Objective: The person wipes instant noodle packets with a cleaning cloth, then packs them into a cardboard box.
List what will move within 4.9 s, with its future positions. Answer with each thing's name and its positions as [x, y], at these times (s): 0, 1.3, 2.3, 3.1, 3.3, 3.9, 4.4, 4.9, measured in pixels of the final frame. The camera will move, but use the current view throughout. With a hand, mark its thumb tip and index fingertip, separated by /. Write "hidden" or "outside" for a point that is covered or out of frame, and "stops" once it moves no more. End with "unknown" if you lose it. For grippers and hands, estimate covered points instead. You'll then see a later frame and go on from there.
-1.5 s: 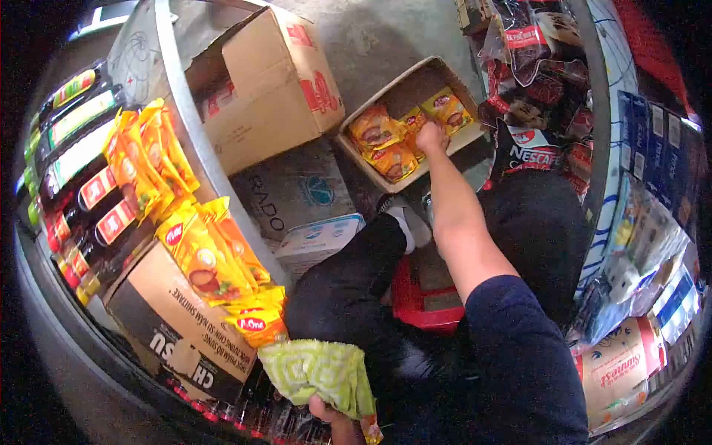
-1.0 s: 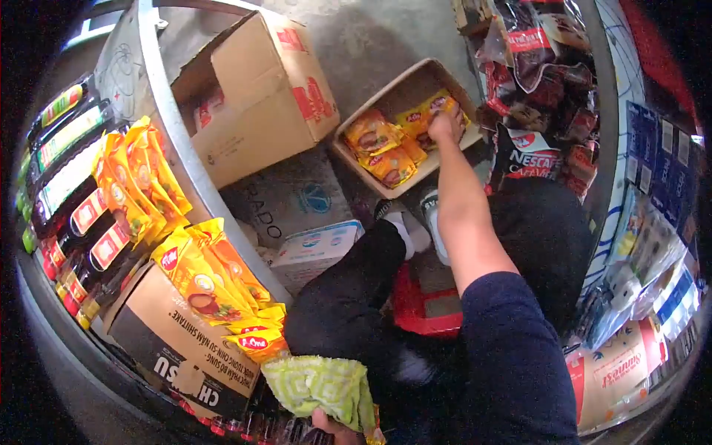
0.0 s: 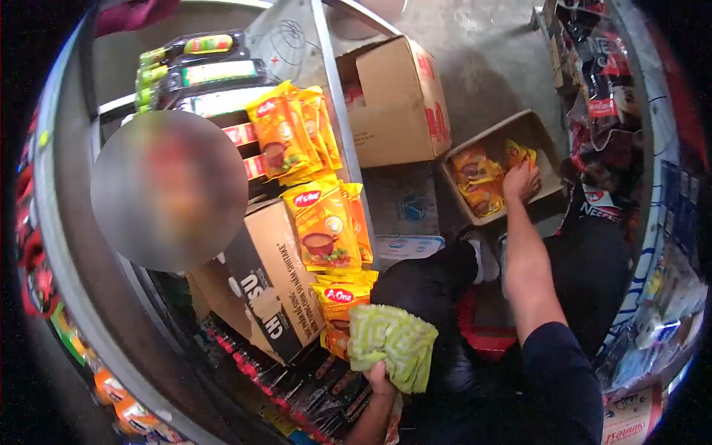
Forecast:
green cleaning cloth: [393, 345] [381, 407] [378, 408] [392, 442] [398, 432] outside outside outside
yellow A-One packet: [523, 159] [388, 393] [382, 419] [368, 440] [371, 443] [379, 434] [353, 434] [340, 444]
yellow A-One packet: [513, 157] [418, 351] [424, 376] [416, 394] stops
left hand: [379, 364]/[368, 337] [363, 412]/[355, 396] [351, 413]/[353, 395] outside/[363, 433] outside/[349, 425] [346, 436]/[353, 408] [333, 441]/[340, 413] outside/[337, 430]
right hand: [520, 165]/[527, 162] [402, 412]/[398, 403] [395, 424]/[391, 406] outside/[400, 435] [399, 439]/[402, 421] outside outside outside

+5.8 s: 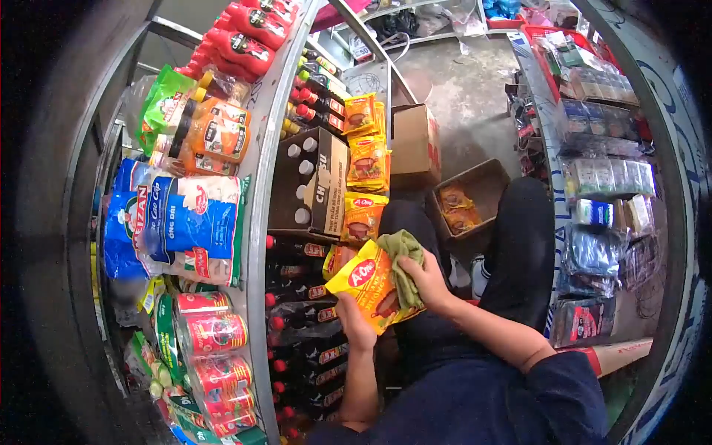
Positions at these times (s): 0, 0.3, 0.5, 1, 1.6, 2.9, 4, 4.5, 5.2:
green cleaning cloth: [405, 265] [395, 267] [383, 265] [378, 269] [392, 277] [349, 283] [380, 255] [433, 223] [431, 229]
yellow A-One packet: [366, 286] [363, 283] [362, 294] [357, 289] [353, 272] [341, 278] [361, 302] [357, 311] [357, 311]
left hand: [337, 292]/[349, 269] [379, 286]/[359, 274] [380, 296]/[359, 283] [371, 295]/[356, 282] [363, 276]/[352, 265] [335, 292]/[356, 265] [374, 312]/[344, 289] [372, 320]/[345, 306] [376, 318]/[346, 304]
right hand: [399, 259]/[392, 246] [389, 264]/[389, 243] [382, 266]/[378, 242] [377, 272]/[370, 249] [387, 280]/[387, 259] [358, 297]/[338, 271] [391, 257]/[376, 238] [444, 222]/[433, 202] [442, 223]/[432, 205]

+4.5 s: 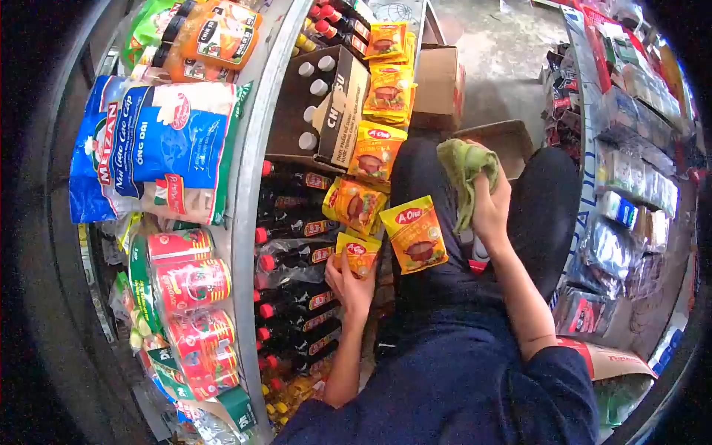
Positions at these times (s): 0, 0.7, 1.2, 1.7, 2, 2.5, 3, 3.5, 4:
green cleaning cloth: [465, 172] [463, 179] [421, 211] [374, 223] [365, 248] [370, 232] [375, 225] [375, 242] [383, 251]
yellow A-One packet: [357, 256] [366, 257] [381, 275] stops
yellow A-One packet: [414, 235] [414, 235] [409, 247] [372, 264] [339, 247] [356, 255] [373, 264] [350, 228] [360, 228]
left hand: [371, 267]/[344, 249] [377, 266]/[347, 247] [411, 230]/[406, 217] [333, 251]/[358, 221] [317, 250]/[344, 220] [332, 245]/[360, 213] [338, 248]/[362, 221] [327, 242]/[353, 210] [329, 229]/[360, 202]
right hand: [478, 173]/[469, 148] [477, 174]/[468, 152] [427, 214]/[419, 186] [370, 244]/[360, 206] [358, 277]/[341, 243] [360, 259]/[347, 221] [367, 253]/[356, 214] [368, 275]/[357, 236] [377, 287]/[360, 257]

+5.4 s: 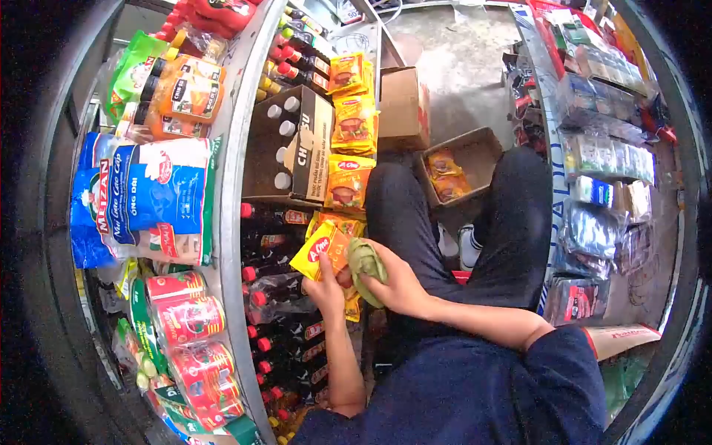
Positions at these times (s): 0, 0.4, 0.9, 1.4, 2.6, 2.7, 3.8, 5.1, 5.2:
green cleaning cloth: [366, 268] [386, 257] [378, 261] [376, 257] [339, 276] [341, 264] [353, 277] [399, 221] [402, 220]
yellow A-One packet: [326, 257] [353, 272] [348, 272] [346, 256] hidden hidden [325, 268] [366, 258] [368, 258]
left hand: [324, 254]/[327, 251] [348, 264]/[343, 256] [349, 262]/[346, 256] [341, 253]/[328, 236] [323, 280]/[336, 249] [334, 283]/[340, 255] [302, 276]/[303, 238] [353, 265]/[351, 258] [354, 266]/[353, 261]
right hand: [366, 274]/[366, 238] [376, 250]/[366, 242] [366, 271]/[367, 234] [370, 267]/[362, 237] [349, 290]/[335, 251] [349, 278]/[338, 241] [362, 289]/[355, 253] [392, 230]/[394, 210] [395, 225]/[397, 208]

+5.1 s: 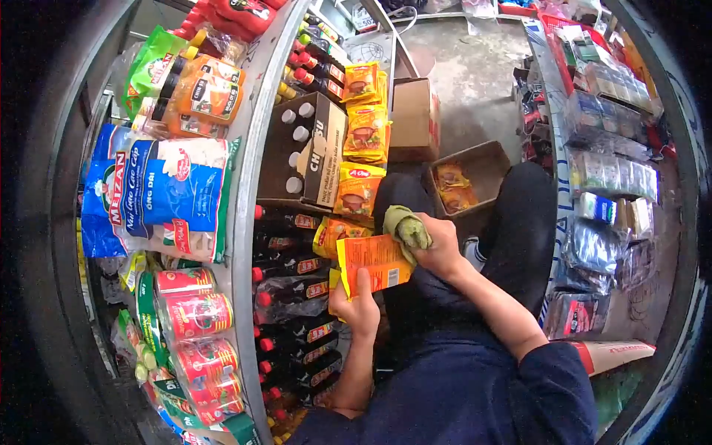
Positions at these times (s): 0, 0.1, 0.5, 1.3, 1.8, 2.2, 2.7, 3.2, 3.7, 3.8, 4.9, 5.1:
green cleaning cloth: [407, 230] [411, 230] [396, 245] [420, 210] [423, 224] [396, 239] [408, 225] [430, 209] [373, 270] [364, 265] [365, 293] [364, 301]
yellow A-One packet: [374, 265] [375, 265] [347, 255] [352, 273] [387, 261] [398, 289] [406, 290] [409, 292] [370, 273] [367, 274] [328, 283] [334, 295]
left hand: [360, 271]/[359, 264] [361, 272]/[360, 267] [331, 269]/[332, 260] [335, 272]/[332, 266] [388, 268]/[386, 260] [396, 287]/[395, 281] [408, 298]/[401, 289] [409, 297]/[404, 284] [364, 274]/[351, 252] [358, 285]/[358, 257] [347, 285]/[313, 266] [352, 296]/[329, 272]
right hand: [400, 239]/[403, 220] [403, 234]/[406, 218] [395, 246]/[386, 236] [420, 218]/[416, 210] [409, 226]/[410, 216] [400, 247]/[399, 233] [404, 228]/[400, 223] [423, 211]/[423, 203] [374, 286]/[361, 254] [368, 277]/[356, 241] [363, 296]/[361, 276] [364, 305]/[355, 289]

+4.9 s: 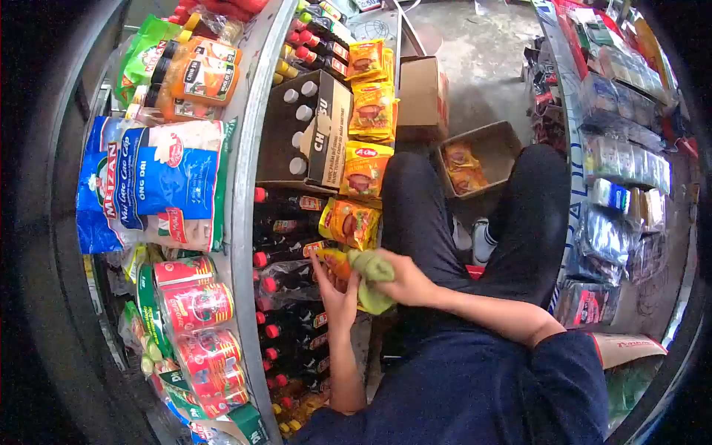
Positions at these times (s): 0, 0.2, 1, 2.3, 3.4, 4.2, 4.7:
green cleaning cloth: [373, 278] [372, 286] [422, 199] [371, 324] [373, 324] [371, 329] [339, 306]
yellow A-One packet: [347, 279] [347, 279] [347, 279] [347, 279] [346, 267] [342, 271] [362, 217]
yellow A-One packet: [334, 267] [341, 279] [351, 272] [345, 280] [346, 285] [347, 285] [403, 220]
yellow A-One packet: hidden hidden hidden hidden [353, 261] [349, 258] [362, 215]
left hand: [354, 269]/[318, 250] [359, 281]/[335, 256] [367, 269]/[332, 258] [369, 315]/[358, 306] [366, 315]/[357, 307] [372, 327]/[356, 315] [344, 307]/[323, 298]
right hand: [371, 281]/[368, 260] [372, 291]/[362, 273] [423, 203]/[419, 189] [349, 277]/[372, 254] [347, 283]/[360, 263] [348, 288]/[358, 262] [416, 211]/[398, 197]

